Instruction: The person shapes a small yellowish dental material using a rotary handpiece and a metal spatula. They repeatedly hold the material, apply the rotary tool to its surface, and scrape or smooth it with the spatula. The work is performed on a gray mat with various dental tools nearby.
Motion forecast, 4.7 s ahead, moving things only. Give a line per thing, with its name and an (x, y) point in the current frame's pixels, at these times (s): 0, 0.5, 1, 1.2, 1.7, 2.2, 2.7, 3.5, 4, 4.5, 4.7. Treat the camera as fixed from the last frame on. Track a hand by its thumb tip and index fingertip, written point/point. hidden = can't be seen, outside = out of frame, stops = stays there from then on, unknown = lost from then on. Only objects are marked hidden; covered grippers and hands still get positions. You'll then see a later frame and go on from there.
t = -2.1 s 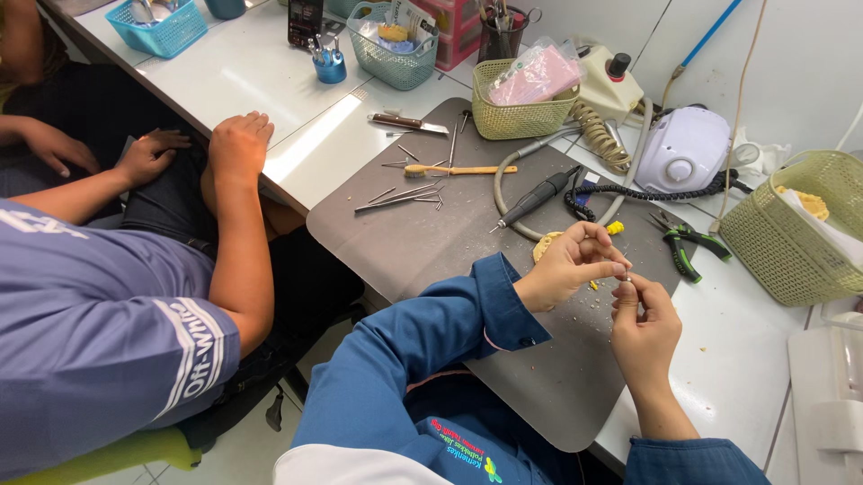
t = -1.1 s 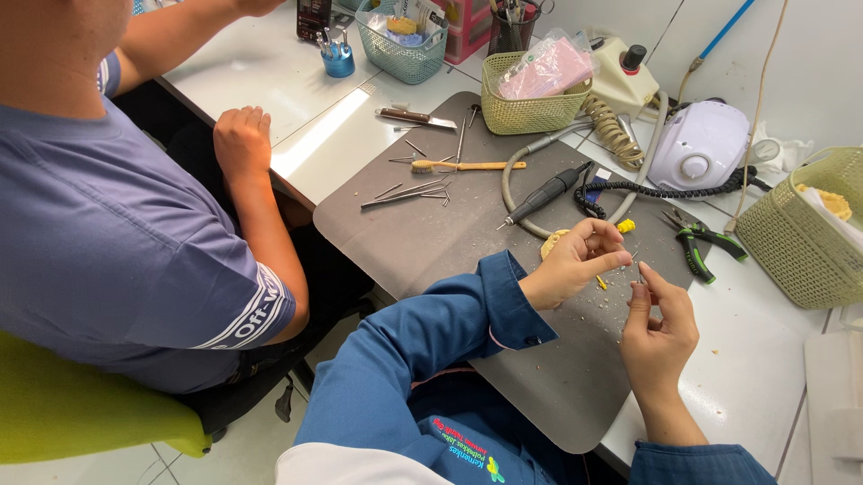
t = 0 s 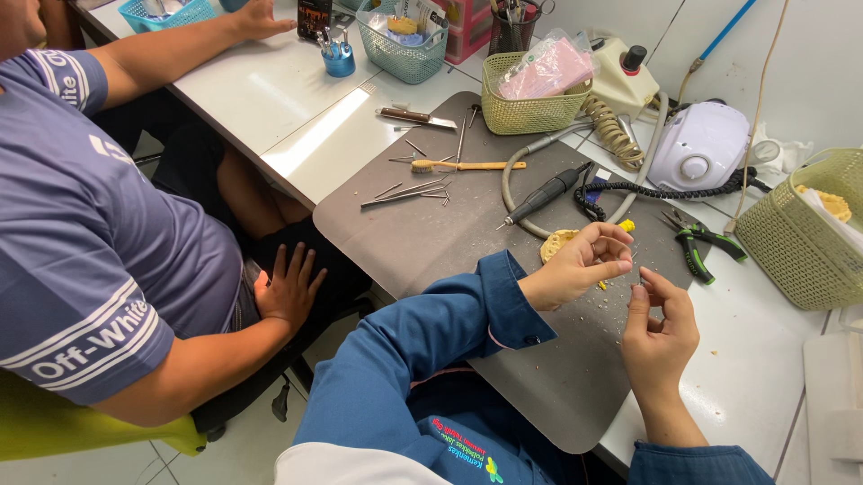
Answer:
thin metal spatula: (643, 283) (636, 274) (632, 258) (628, 248) (626, 237) (619, 227) (617, 225) (617, 222) (628, 219) (648, 221) (639, 214)
left hand: (625, 267)/(628, 242) (609, 247)/(620, 234) (611, 244)/(618, 222) (613, 243)/(620, 217) (613, 235)/(621, 210) (607, 221)/(614, 202) (599, 211)/(608, 200) (609, 220)/(618, 196) (615, 213)/(623, 193) (608, 194)/(616, 171) (610, 192)/(618, 167)
right hand: (635, 289)/(644, 272) (627, 279)/(635, 264) (625, 265)/(632, 249) (623, 258)/(629, 243) (623, 248)/(629, 233) (616, 238)/(622, 224) (612, 232)/(618, 217) (615, 233)/(620, 216) (626, 229)/(631, 211) (644, 229)/(653, 212) (635, 224)/(647, 208)

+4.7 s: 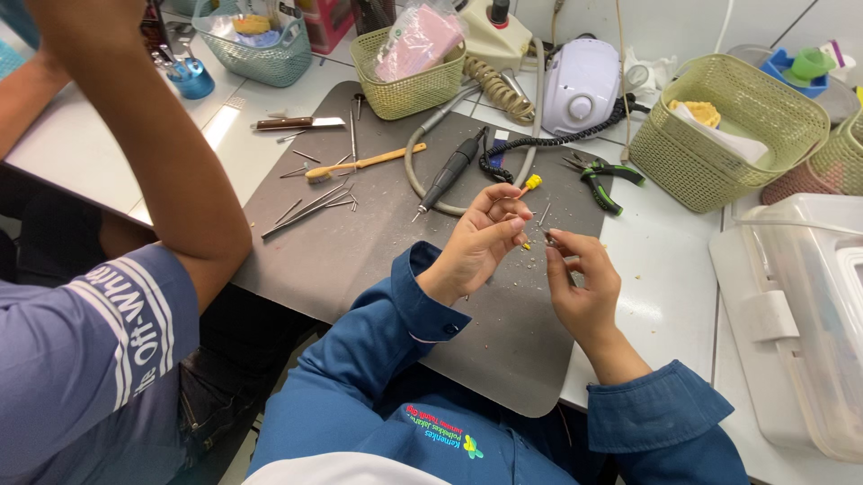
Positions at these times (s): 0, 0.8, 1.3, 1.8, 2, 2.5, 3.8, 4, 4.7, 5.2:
thin metal spatula: (550, 240) (534, 221) (524, 209) (520, 206) (519, 206) (520, 204) (536, 196) (552, 193) (525, 182) (535, 181)
left hand: (516, 223)/(517, 192) (521, 213)/(523, 186) (512, 200)/(514, 175) (510, 194)/(514, 173) (509, 195)/(512, 174) (511, 196)/(513, 173) (515, 176)/(518, 159) (508, 159)/(514, 145) (501, 154)/(501, 139) (516, 157)/(499, 100)
right hand: (550, 250)/(557, 233) (533, 231)/(540, 215) (524, 218)/(529, 202) (522, 217)/(525, 200) (521, 216)/(524, 200) (522, 214)/(525, 196) (535, 203)/(545, 180) (539, 187)/(570, 157) (529, 193)/(525, 175) (537, 188)/(551, 151)

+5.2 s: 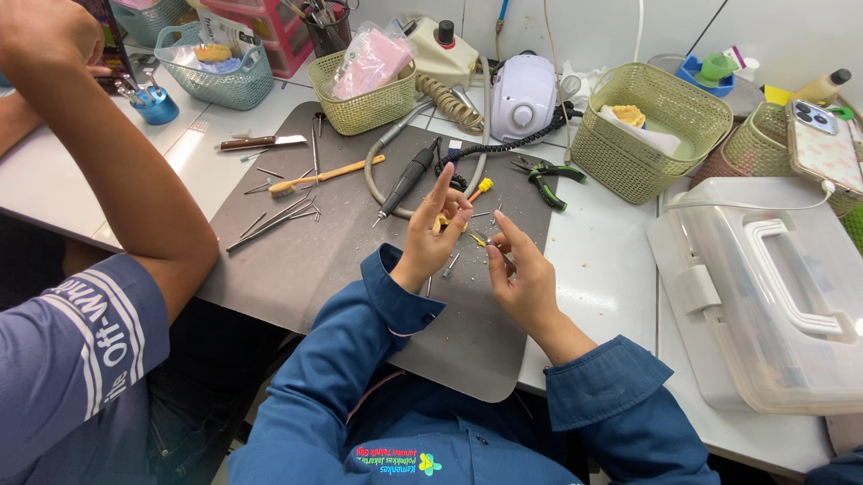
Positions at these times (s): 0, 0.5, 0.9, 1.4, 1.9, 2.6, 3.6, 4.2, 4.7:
thin metal spatula: (488, 244) (487, 227) (486, 228) (489, 227) (485, 221) (489, 220) (490, 223) (493, 217) (511, 209)
left hand: (469, 214)/(444, 165) (476, 223)/(450, 163) (476, 222)/(466, 177) (479, 221)/(473, 184) (476, 220)/(470, 186) (481, 221)/(472, 183) (478, 217)/(463, 195) (482, 211)/(468, 187) (473, 194)/(468, 174)
right hand: (491, 249)/(501, 213) (487, 242)/(493, 215) (488, 240)/(491, 218) (492, 237)/(494, 219) (488, 233)/(488, 213) (491, 229)/(488, 211) (491, 229)/(489, 210) (496, 224)/(493, 205) (511, 213)/(508, 195)

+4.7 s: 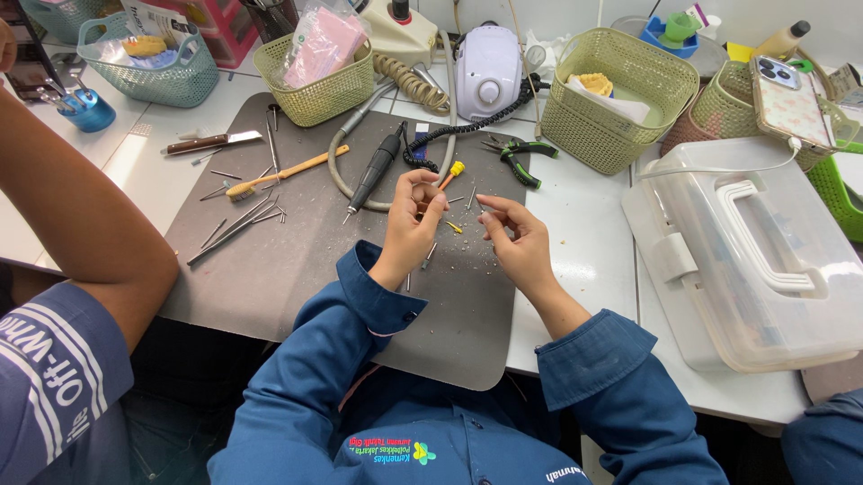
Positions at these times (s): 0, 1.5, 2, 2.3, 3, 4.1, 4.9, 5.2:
yellow dental cast: hidden (438, 200) (423, 177) (418, 168) (415, 169) (409, 162) (405, 170) (405, 169)
thin metal spatula: (484, 213) (461, 235) (451, 236) (444, 245) (444, 246) (446, 254) (467, 260) (466, 257)
left hand: (442, 199)/(435, 178) (433, 193)/(436, 185) (417, 168)/(417, 159) (410, 157)/(408, 148) (409, 158)/(407, 147) (400, 153)/(396, 142) (397, 161)/(395, 150) (395, 162)/(393, 150)
right hand: (485, 217)/(480, 198) (463, 263)/(457, 253) (451, 298)/(451, 274) (451, 301)/(456, 283) (453, 291)/(452, 279) (446, 288)/(454, 280) (431, 290)/(441, 277) (429, 287)/(437, 271)

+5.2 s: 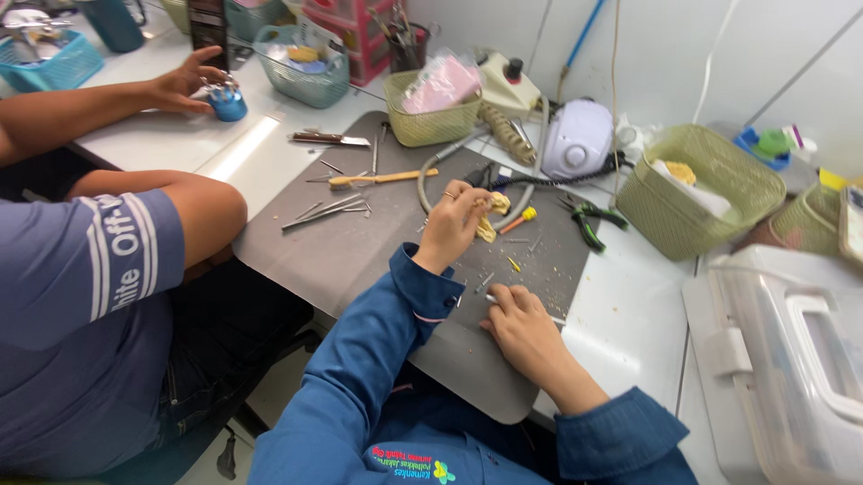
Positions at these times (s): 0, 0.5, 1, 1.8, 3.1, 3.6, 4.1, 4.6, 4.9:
yellow dental cast: (491, 216) (489, 214) (488, 211) (507, 206) (479, 264) (488, 263) (500, 237) stops
thin metal spatula: (525, 310) (503, 286) (546, 247) (565, 218) (529, 237) (534, 248) (579, 249) (568, 236) (558, 233)
left hand: (484, 207)/(486, 196) (485, 203)/(487, 195) (486, 201)/(488, 192) (506, 197)/(508, 187) (495, 238)/(496, 231) (496, 251)/(492, 243) (500, 228)/(500, 222) (507, 227)/(507, 219) (507, 225)/(509, 215)
right hand: (483, 327)/(494, 315) (491, 310)/(501, 292) (522, 273)/(534, 267) (535, 236)/(549, 231) (489, 252)/(483, 250) (508, 251)/(516, 248) (544, 260)/(555, 258) (536, 257)/(544, 252) (531, 249)/(538, 247)

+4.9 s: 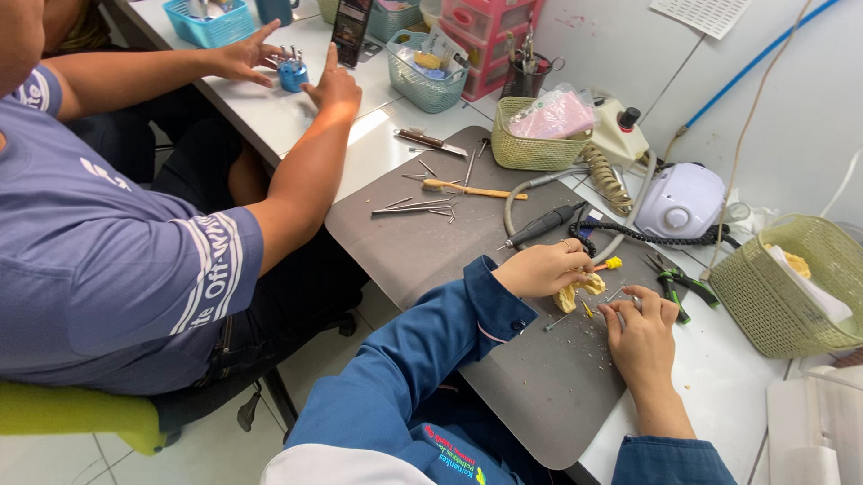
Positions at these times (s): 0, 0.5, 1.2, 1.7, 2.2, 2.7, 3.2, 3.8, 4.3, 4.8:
yellow dental cast: (576, 288) (572, 275) (563, 292) (555, 291) (558, 313) (561, 312) (559, 301) (559, 303) (554, 303) (557, 285)
thin metal spatula: (636, 302) (625, 288) (622, 296) (619, 297) (636, 326) (638, 327) (631, 310) (619, 309) (613, 304) (618, 314)
left hand: (584, 279)/(588, 270) (579, 262)/(583, 255) (575, 280)/(576, 274) (569, 273)/(563, 269) (568, 300)/(565, 293) (575, 299)/(575, 293) (576, 284)/(574, 278) (575, 293)/(571, 285) (570, 293)/(566, 285) (563, 269)/(562, 264)
right hand: (601, 310)/(610, 310) (600, 304)/(602, 298) (588, 306)/(598, 306) (588, 305)/(591, 300) (602, 331)/(606, 328) (605, 334)/(607, 329) (592, 322)/(602, 319) (584, 324)/(591, 318) (579, 318)/(590, 317) (597, 328)/(593, 320)

